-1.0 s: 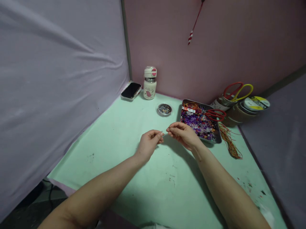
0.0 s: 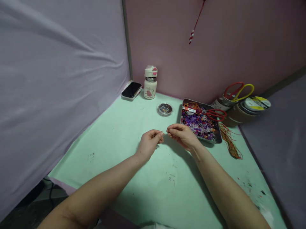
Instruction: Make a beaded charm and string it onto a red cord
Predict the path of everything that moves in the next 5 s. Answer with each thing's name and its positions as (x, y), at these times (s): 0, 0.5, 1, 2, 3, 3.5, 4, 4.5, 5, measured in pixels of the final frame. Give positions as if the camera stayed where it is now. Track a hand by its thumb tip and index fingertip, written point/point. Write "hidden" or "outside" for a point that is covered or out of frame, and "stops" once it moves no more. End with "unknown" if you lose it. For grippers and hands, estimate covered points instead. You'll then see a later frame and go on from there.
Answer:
small clear beaded charm on transparent line: (159, 142) (159, 143) (159, 142) (162, 143) (163, 147) (164, 148) (164, 147) (163, 147) (160, 147)
left hand: (164, 133)/(163, 136) (164, 132)/(164, 136) (165, 133)/(165, 136) (168, 135)/(170, 135) (169, 134)/(167, 136) (170, 136)/(168, 138) (170, 135)/(168, 138) stops
right hand: (169, 130)/(169, 128) (167, 131)/(167, 128) (166, 131)/(164, 129) (169, 130)/(168, 134) (197, 117)/(195, 118) (191, 127)/(189, 129) (191, 129)/(189, 129) (191, 128)/(189, 129) (179, 125)/(179, 123)

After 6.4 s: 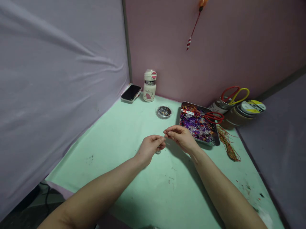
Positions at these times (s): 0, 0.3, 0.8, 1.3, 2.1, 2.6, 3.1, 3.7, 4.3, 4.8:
small clear beaded charm on transparent line: (158, 151) (158, 152) (158, 150) (158, 147) (158, 142) (157, 143) (157, 143) (158, 143) stops
left hand: (166, 137)/(165, 140) (166, 137)/(165, 141) (165, 137)/(165, 140) (164, 134)/(163, 136) (161, 134)/(162, 134) (162, 135)/(164, 135) (163, 136)/(164, 135) (163, 137)/(164, 135) (164, 135)/(164, 136) (165, 137)/(165, 139)
right hand: (167, 132)/(167, 130) (167, 133)/(167, 131) (165, 136)/(164, 129) (164, 134)/(164, 132) (168, 134)/(164, 134) (169, 133)/(166, 134) (169, 133)/(166, 135) (168, 134)/(165, 136) (167, 133)/(166, 136) (165, 136)/(164, 136)

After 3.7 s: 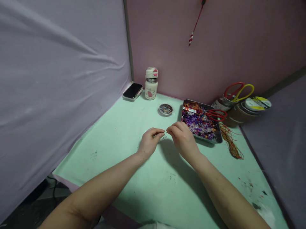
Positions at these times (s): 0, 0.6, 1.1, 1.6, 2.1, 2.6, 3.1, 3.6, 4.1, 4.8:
small clear beaded charm on transparent line: (159, 140) (160, 139) (161, 139) (159, 136) (157, 135) (155, 135) (160, 139) (161, 141) (161, 145) (160, 144)
left hand: (164, 133)/(166, 132) (165, 132)/(166, 133) (167, 133)/(167, 136) (164, 130)/(163, 129) (158, 126)/(158, 128) (156, 124)/(154, 125) (166, 133)/(160, 130) (168, 135)/(167, 137) stops
right hand: (169, 131)/(167, 133) (168, 130)/(168, 133) (167, 132)/(165, 132) (166, 129)/(166, 130) (168, 127)/(166, 128) (170, 126)/(169, 127) (166, 132)/(166, 137) (166, 131)/(164, 132) (169, 128)/(169, 130) (169, 128)/(170, 131)

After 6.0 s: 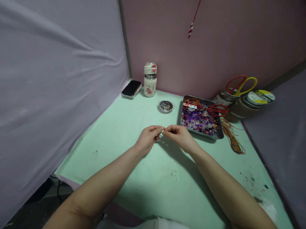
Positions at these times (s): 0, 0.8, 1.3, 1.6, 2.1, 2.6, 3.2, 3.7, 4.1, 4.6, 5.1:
small clear beaded charm on transparent line: (161, 135) (160, 136) (158, 135) (157, 139) (155, 135) (156, 135) (163, 128) (164, 142) (162, 139) (166, 144) (166, 144)
left hand: (165, 128)/(164, 130) (163, 128)/(165, 130) (162, 127)/(163, 130) (153, 119)/(152, 121) (147, 117)/(145, 117) (147, 117)/(146, 118) (160, 122)/(161, 125) (168, 131)/(169, 133) (166, 127)/(165, 129) (171, 132)/(169, 135) (172, 133)/(169, 136)
right hand: (162, 131)/(165, 135) (162, 131)/(164, 134) (160, 135)/(160, 136) (157, 136)/(159, 137) (156, 138)/(159, 133) (156, 136)/(160, 133) (166, 126)/(163, 125) (168, 126)/(167, 128) (169, 124)/(168, 127) (195, 120)/(187, 119) (197, 118)/(190, 115)

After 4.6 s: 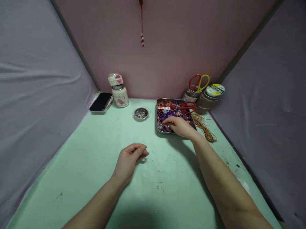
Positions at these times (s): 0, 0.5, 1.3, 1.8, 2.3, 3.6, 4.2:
small clear beaded charm on transparent line: (143, 160) (144, 160) (144, 160) (143, 160) (143, 161) (139, 163) (138, 163)
tiny clear bead: hidden hidden hidden hidden hidden (162, 125) (141, 137)
right hand: (169, 123)/(162, 124) (171, 121)/(165, 118) (168, 128)/(165, 130) (167, 127)/(164, 130) (164, 129)/(162, 130) (163, 125)/(162, 125) (144, 136)/(144, 133)

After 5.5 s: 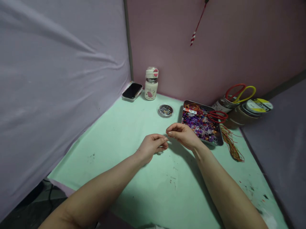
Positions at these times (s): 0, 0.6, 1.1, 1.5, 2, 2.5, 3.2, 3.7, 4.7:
right hand: (168, 133)/(168, 131) (168, 134)/(168, 131) (167, 135)/(167, 131) (167, 135)/(166, 130) (170, 133)/(168, 128) (192, 126)/(190, 127) (192, 129)/(189, 130) (191, 131)/(188, 131) (172, 127)/(172, 126)

